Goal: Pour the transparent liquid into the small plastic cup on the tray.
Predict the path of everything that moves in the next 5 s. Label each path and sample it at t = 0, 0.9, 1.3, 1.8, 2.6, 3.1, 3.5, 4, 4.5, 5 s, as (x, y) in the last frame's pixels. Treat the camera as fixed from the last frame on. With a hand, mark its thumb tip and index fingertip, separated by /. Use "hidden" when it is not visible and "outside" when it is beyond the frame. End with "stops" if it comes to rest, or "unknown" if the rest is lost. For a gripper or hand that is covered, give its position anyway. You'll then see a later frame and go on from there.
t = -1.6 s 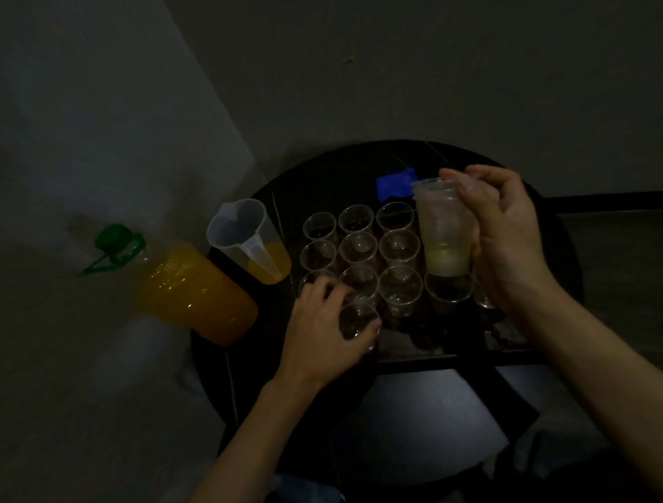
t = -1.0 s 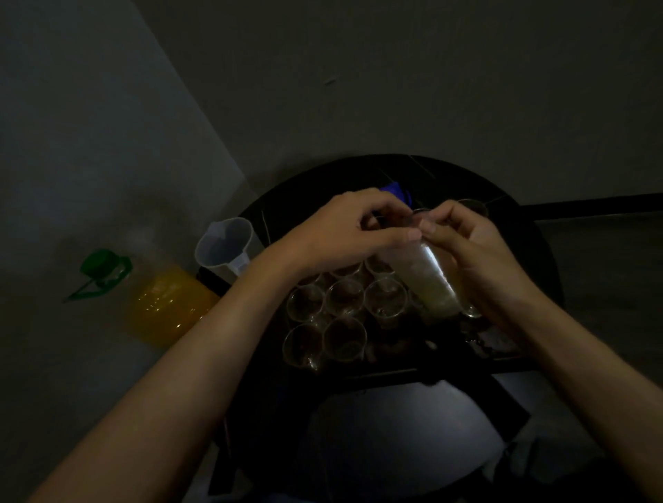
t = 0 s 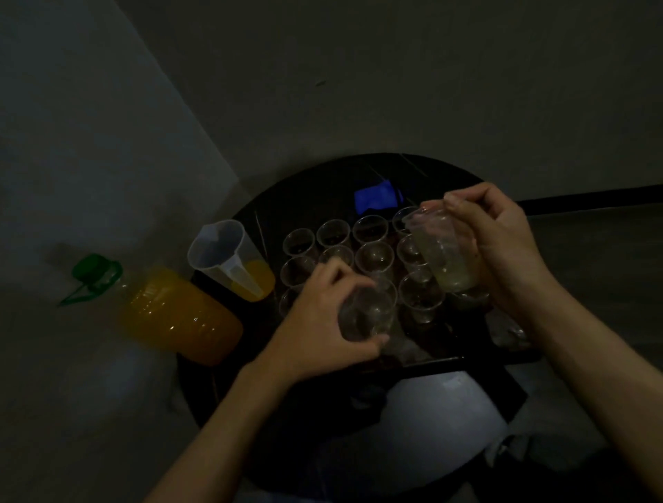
clear plastic cup: (369, 310) (384, 337) (384, 336) (386, 335) (385, 331) (390, 335) stops
clear plastic cup: hidden hidden hidden hidden hidden hidden hidden hidden (426, 248) (443, 316)
clear plastic cup stack (down to one cup): (445, 249) (447, 251) (445, 251) (446, 251) (446, 250) (446, 257) (479, 259) (488, 264) (521, 243) (537, 254)
left hand: (387, 341)/(378, 285) (403, 359)/(378, 311) (402, 358)/(377, 314) (404, 357)/(377, 313) (411, 355)/(381, 305) (413, 203)/(423, 184) (460, 216)/(455, 200) (467, 232)/(465, 212) (426, 239)/(413, 211) (468, 343)/(444, 290)
right hand: (446, 200)/(445, 196) (450, 201)/(446, 198) (448, 201)/(446, 198) (449, 201)/(447, 198) (449, 199)/(448, 198) (452, 202)/(444, 208) (475, 210)/(461, 212) (474, 223)/(467, 221) (534, 202)/(523, 182) (558, 221)/(550, 190)

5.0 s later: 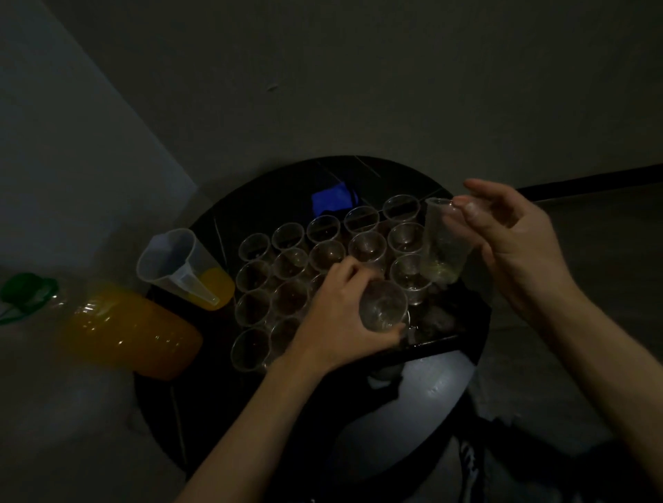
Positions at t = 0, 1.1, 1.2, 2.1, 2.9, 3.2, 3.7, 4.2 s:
clear plastic cup: (382, 306) (368, 270) (367, 268) (356, 261) (353, 258) (352, 260) (330, 267) (366, 306)
clear plastic cup stack (down to one cup): (448, 241) (445, 304) (442, 304) (428, 310) (417, 312) stops
left hand: (404, 330)/(384, 282) (386, 291)/(369, 242) (385, 290)/(367, 242) (377, 282)/(361, 235) (371, 279)/(356, 235) (371, 280)/(355, 235) (353, 284)/(330, 228) (384, 330)/(373, 277)
right hand: (465, 210)/(467, 182) (424, 328)/(451, 260) (420, 325)/(451, 261) (403, 330)/(439, 282) (374, 271)/(389, 250) (371, 274)/(384, 260) (369, 270)/(387, 270) (365, 265)/(390, 268)

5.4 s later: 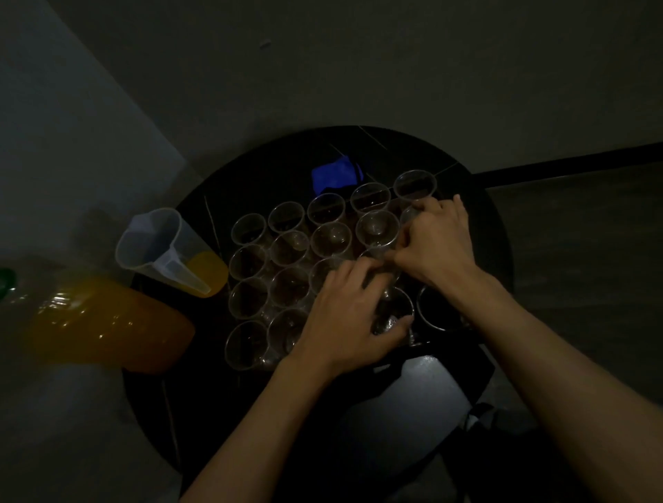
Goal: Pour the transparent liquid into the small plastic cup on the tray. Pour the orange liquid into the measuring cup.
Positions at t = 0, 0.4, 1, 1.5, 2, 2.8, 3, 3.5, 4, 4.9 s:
clear plastic cup: (391, 312) (390, 312) (320, 334) stops
large bottle of orange liquid: (102, 322) (102, 322) (102, 322) (102, 322) (102, 322) (102, 322) (97, 316) (130, 306) (125, 309) (122, 310)
green bottle cap: (5, 281) (5, 281) (5, 281) (5, 281) (5, 281) (5, 281) outside (8, 263) (10, 259) (13, 264)
left hand: (410, 316)/(394, 271) (398, 292)/(386, 278) (353, 267)/(356, 262) (287, 327)/(299, 309) (277, 328)/(264, 276) (10, 382)/outside (69, 366)/outside (91, 335)/(14, 306) (81, 339)/(16, 307) (79, 342)/(23, 312)
right hand: (370, 251)/(400, 230) (375, 249)/(403, 238) (374, 250)/(401, 242) (401, 209)/(407, 208) (330, 235)/(350, 173) (26, 285)/(22, 227) outside outside outside outside

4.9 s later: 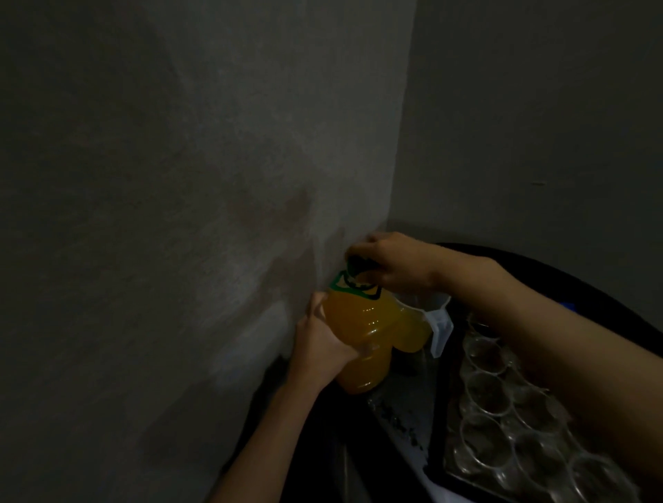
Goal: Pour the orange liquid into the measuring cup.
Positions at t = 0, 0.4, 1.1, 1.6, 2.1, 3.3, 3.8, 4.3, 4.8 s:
large bottle of orange liquid: (360, 327) (361, 327) (360, 327) (358, 326) (360, 325) (356, 326) (355, 328) (355, 326) (349, 319)
green bottle cap: (358, 263) (360, 262) (395, 250) hidden hidden (382, 442) stops
left hand: (382, 351)/(335, 296) (380, 349)/(334, 298) (385, 350)/(334, 293) (385, 350)/(333, 294) (378, 348)/(329, 289) (376, 386)/(322, 319) (373, 384)/(333, 322) (381, 381)/(328, 314) (366, 378)/(306, 298)
right hand: (356, 279)/(349, 262) (364, 277)/(348, 262) (384, 262)/(391, 237) (378, 420)/(380, 394) outside/(379, 455) (351, 270)/(362, 279) (371, 275)/(372, 274) (362, 259)/(361, 265) (386, 229)/(384, 241)

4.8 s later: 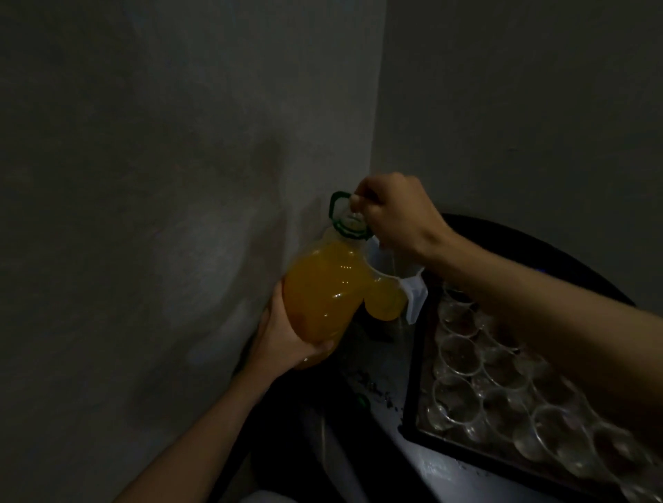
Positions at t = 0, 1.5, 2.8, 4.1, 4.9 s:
large bottle of orange liquid: (324, 290) (315, 296) (312, 293) (304, 285) (302, 282)
left hand: (341, 347)/(279, 270) (305, 338)/(295, 250) (295, 328)/(295, 250) (283, 312)/(294, 242) (279, 308)/(293, 241)
right hand: (356, 192)/(355, 206) (403, 207)/(399, 222) (405, 217)/(399, 231) (404, 222)/(401, 233) (405, 223)/(402, 234)

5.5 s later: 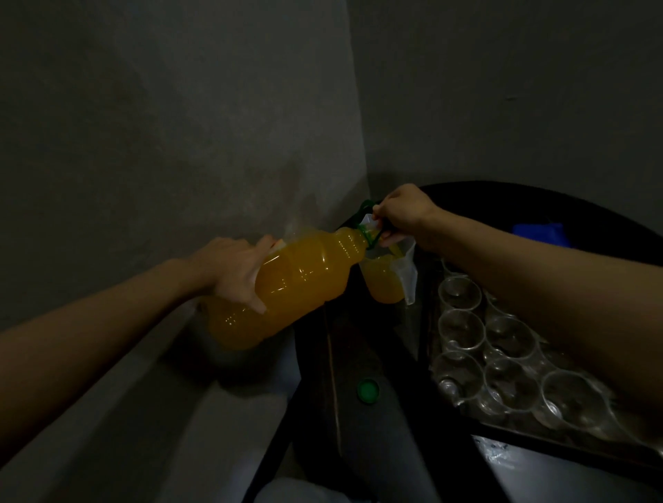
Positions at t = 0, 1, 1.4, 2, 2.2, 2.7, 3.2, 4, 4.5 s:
large bottle of orange liquid: (287, 283) (278, 276) (274, 274) (274, 275) (274, 274) (271, 271) (272, 270) (270, 270) (287, 271)
left hand: (266, 310)/(276, 242) (259, 304)/(266, 238) (258, 301)/(268, 231) (257, 300)/(266, 231) (256, 299)/(264, 229) (251, 293)/(262, 222) (253, 292)/(264, 222) (254, 290)/(267, 219) (273, 299)/(272, 224)
right hand: (378, 208)/(374, 222) (374, 202)/(371, 216) (373, 200)/(370, 215) (373, 201)/(371, 215) (373, 201)/(371, 215) (372, 197)/(370, 213) (374, 200)/(371, 213) (376, 198)/(372, 212) (379, 185)/(377, 199)

